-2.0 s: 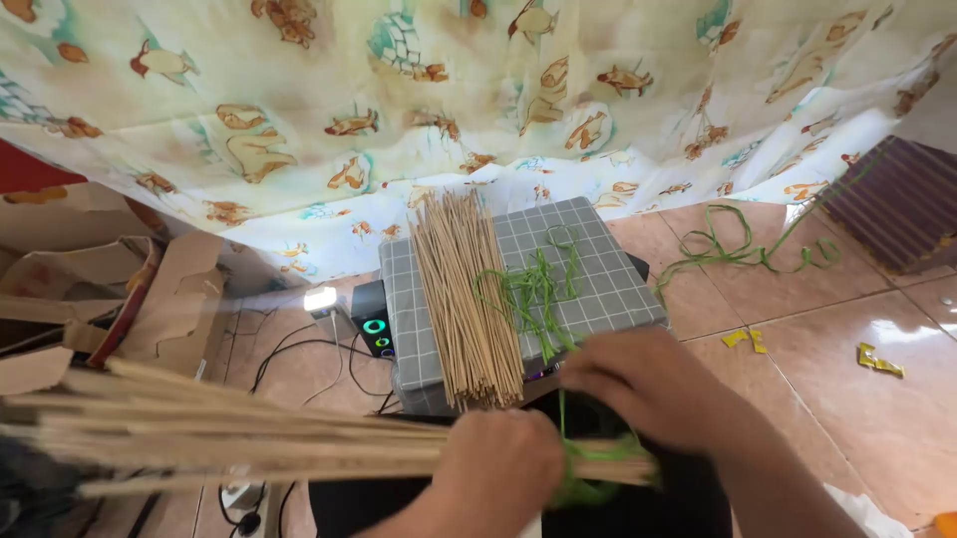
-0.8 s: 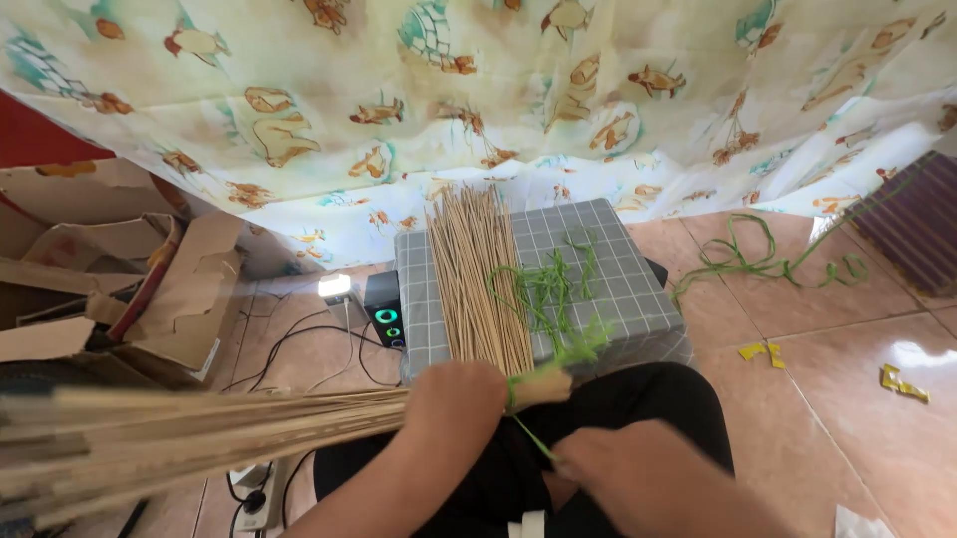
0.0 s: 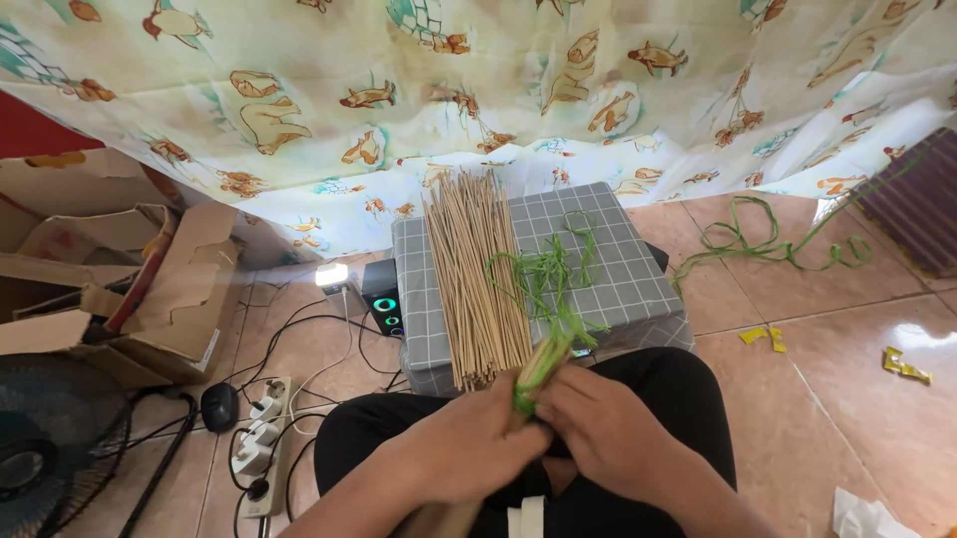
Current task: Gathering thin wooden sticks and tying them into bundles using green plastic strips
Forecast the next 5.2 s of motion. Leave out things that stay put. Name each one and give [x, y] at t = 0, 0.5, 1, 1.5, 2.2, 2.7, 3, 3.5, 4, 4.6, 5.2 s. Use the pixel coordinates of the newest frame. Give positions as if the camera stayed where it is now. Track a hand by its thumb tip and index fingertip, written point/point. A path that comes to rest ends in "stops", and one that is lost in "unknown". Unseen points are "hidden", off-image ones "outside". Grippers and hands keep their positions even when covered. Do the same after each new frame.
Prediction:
bundle of thin wooden sticks: [476, 471] [514, 458] [520, 453] [522, 469] [516, 450] [529, 453] [538, 458] [537, 453] [534, 453] [524, 450] [534, 449]
green plastic strip: [526, 398] [536, 369] [540, 367] [530, 399] [555, 361] [556, 357] [570, 362] [562, 376] [560, 374] [548, 375] [557, 382]
left hand: [529, 432]/[517, 417] [516, 354]/[521, 340] [489, 356]/[508, 372] [532, 377]/[543, 391] [541, 341]/[551, 362] [557, 369]/[559, 358] [565, 371]/[568, 359] [545, 368]/[550, 376] [548, 369]/[551, 377] [525, 354]/[526, 362] [537, 351]/[546, 362]
right hand: [548, 420]/[530, 404] [546, 385]/[553, 392] [630, 316]/[549, 339] [558, 388]/[532, 371] [553, 394]/[542, 392] [565, 343]/[557, 347] [575, 342]/[569, 341] [581, 387]/[625, 337] [568, 377]/[569, 371] [585, 398]/[587, 411] [560, 406]/[544, 388]

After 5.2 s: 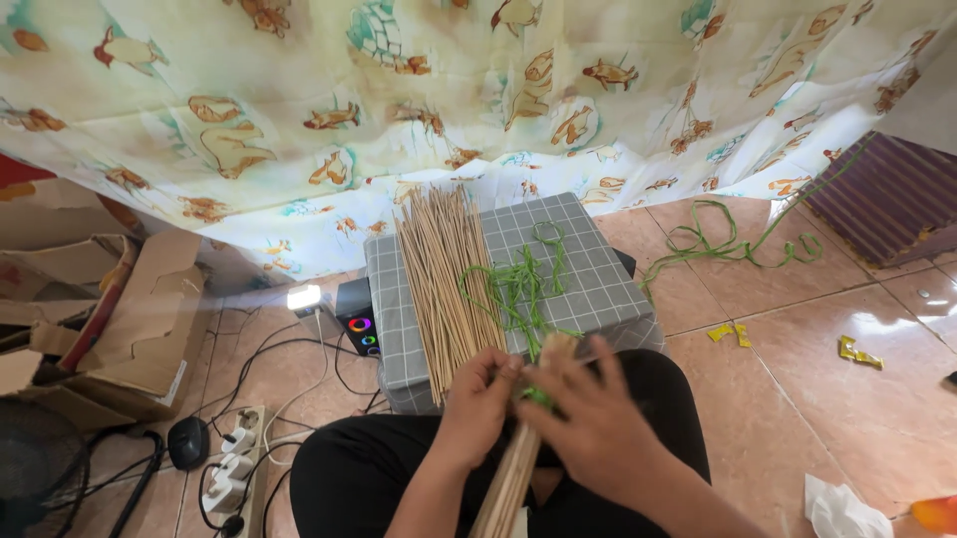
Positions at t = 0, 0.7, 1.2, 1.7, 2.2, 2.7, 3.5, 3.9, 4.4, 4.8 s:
bundle of thin wooden sticks: [517, 463] [655, 285] [601, 254] [584, 244] [582, 240] [574, 237] [584, 255] stops
green plastic strip: [537, 395] [726, 385] [635, 365] [625, 345] [615, 323] [616, 319] stops
left hand: [517, 365]/[525, 376] [390, 385]/[374, 398] [389, 389]/[375, 408] [396, 388]/[378, 403] [426, 334]/[414, 340] [443, 319]/[433, 323] [442, 313]/[422, 310] [443, 324]/[415, 300] stops
right hand: [540, 419]/[524, 401] [705, 367]/[727, 353] [632, 308]/[632, 280] [610, 305]/[611, 288] [597, 317]/[607, 294] [587, 322]/[597, 299] [455, 378]/[458, 337] [450, 392]/[459, 351] [453, 382]/[465, 339] [454, 374]/[459, 342]

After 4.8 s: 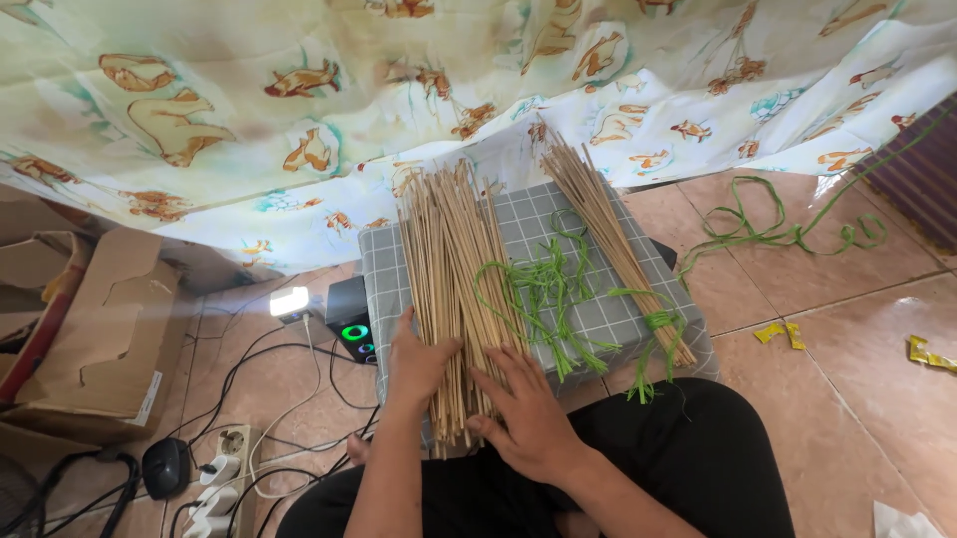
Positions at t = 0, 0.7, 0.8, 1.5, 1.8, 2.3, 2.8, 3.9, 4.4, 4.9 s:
bundle of thin wooden sticks: [435, 306] [425, 323] [421, 323] [349, 226] [397, 237] [403, 244] [411, 235] [391, 263] [347, 284] [313, 285]
left hand: [451, 343]/[409, 310] [443, 341]/[443, 346] [443, 349]/[443, 349] [419, 321]/[393, 317] [435, 318]/[418, 317] [428, 319]/[422, 327] [446, 326]/[439, 309] [462, 329]/[471, 334] [453, 341]/[471, 338] [468, 349]/[474, 342]
right hand: [470, 417]/[473, 370] [474, 416]/[476, 367] [473, 414]/[476, 368] [477, 411]/[484, 363] [484, 386]/[498, 347] [505, 368]/[510, 328] [514, 375]/[513, 348] [493, 410]/[489, 373] [504, 413]/[491, 386] [535, 367]/[493, 371]

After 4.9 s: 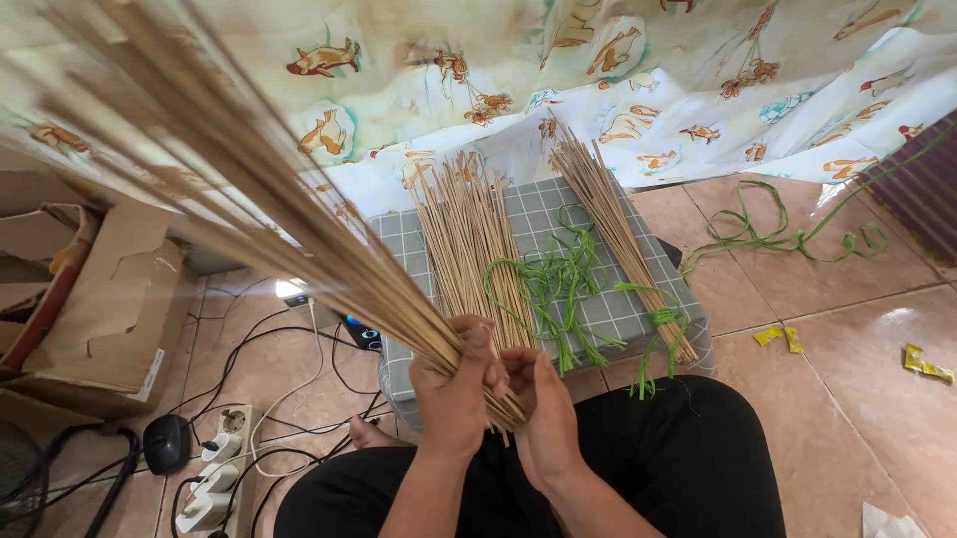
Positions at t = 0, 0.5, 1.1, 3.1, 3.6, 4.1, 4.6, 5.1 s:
bundle of thin wooden sticks: [329, 262] [318, 258] [422, 205] [402, 199] [392, 217] [323, 259] [363, 255] [383, 248]
green plastic strip: hidden hidden [517, 295] [614, 416] [496, 375] [690, 455] [702, 475] [709, 481]
left hand: [482, 332]/[489, 325] [492, 335]/[507, 329] [447, 288]/[455, 312] [462, 332]/[468, 324] [467, 347]/[467, 343] [439, 319]/[452, 354] [484, 330]/[506, 369] [534, 353]/[545, 367]
right hand: [547, 354]/[504, 357] [526, 357]/[495, 356] [543, 328]/[546, 313] [827, 464]/[883, 360] [519, 394]/[496, 390] [544, 383]/[536, 355] [519, 445]/[500, 398] [531, 439]/[518, 428]

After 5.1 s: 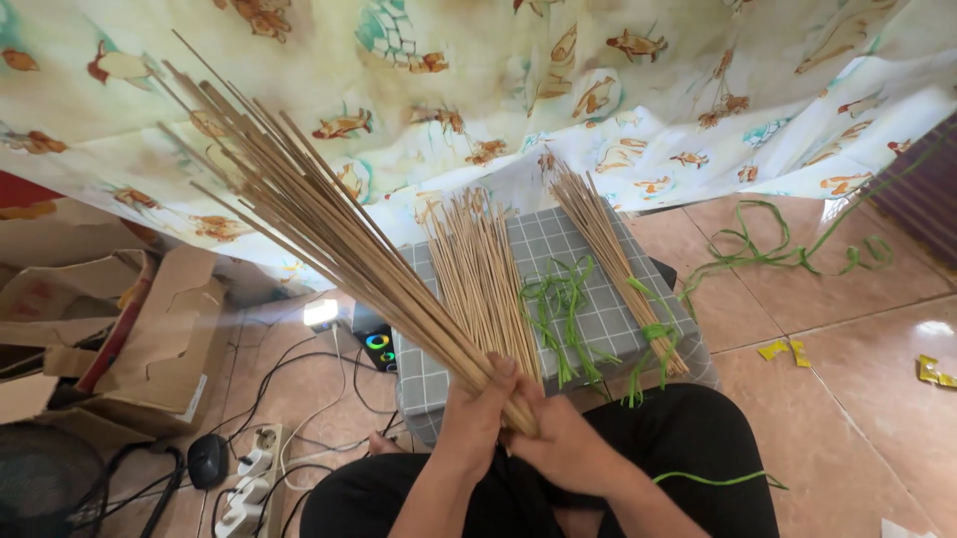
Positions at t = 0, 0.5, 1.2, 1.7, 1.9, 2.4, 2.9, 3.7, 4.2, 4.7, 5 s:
bundle of thin wooden sticks: [381, 276] [313, 371] [421, 474] [425, 487] [427, 470] [261, 464] [263, 473] [260, 500] [274, 500] [293, 481] [320, 481]
green plastic strip: [673, 475] [711, 476] [548, 348] [478, 392] [509, 407] [533, 445] [526, 468] [498, 399] [511, 412] [518, 405] [579, 488]
left hand: [511, 362]/[523, 374] [507, 423]/[498, 385] [525, 453]/[522, 446] [524, 450]/[544, 447] [503, 437]/[494, 448] [487, 434]/[476, 438] [491, 446]/[480, 459] [463, 416]/[453, 423] [476, 426]/[470, 433] [484, 418]/[477, 425] [535, 472]/[524, 465]
right hand: [514, 441]/[504, 432] [531, 432]/[545, 404] [572, 380]/[563, 359] [530, 431]/[547, 375] [545, 458]/[542, 417] [539, 373]/[530, 361] [553, 400]/[543, 390] [533, 507]/[542, 495] [538, 496]/[546, 506] [548, 504]/[545, 499] [572, 419]/[564, 419]

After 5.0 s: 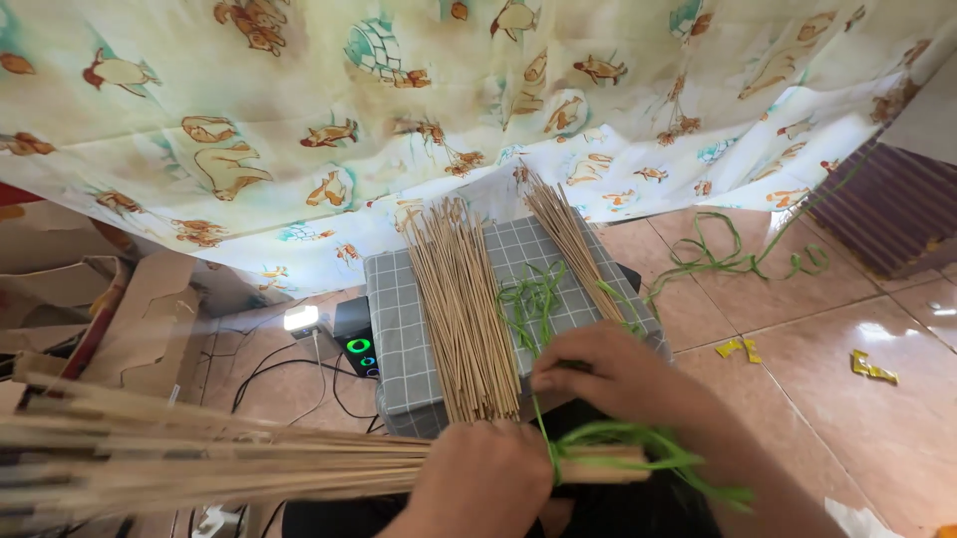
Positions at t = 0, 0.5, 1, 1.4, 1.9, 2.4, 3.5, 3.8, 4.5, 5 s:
bundle of thin wooden sticks: [314, 460] [296, 467] [429, 475] [484, 434] [471, 425] [478, 429] [481, 428] [484, 430] [485, 439] [485, 429]
green plastic strip: [555, 454] [532, 443] [477, 394] [499, 366] [478, 346] [488, 362] [501, 351] stops
left hand: [515, 448]/[506, 443] [497, 436]/[485, 441] [492, 427]/[458, 398] [521, 383]/[504, 376] [486, 339]/[479, 344] [461, 341]/[482, 351] [482, 336]/[493, 343] [482, 350]/[498, 365] [494, 358]/[498, 352] [490, 361]/[500, 366]
right hand: [548, 393]/[542, 395] [539, 380]/[528, 378] [529, 417]/[522, 416] [521, 368]/[518, 372] [491, 358]/[488, 360] [494, 350]/[500, 376] [499, 366]/[487, 369] [492, 365]/[486, 364] [512, 340]/[513, 351] [512, 358]/[536, 307]

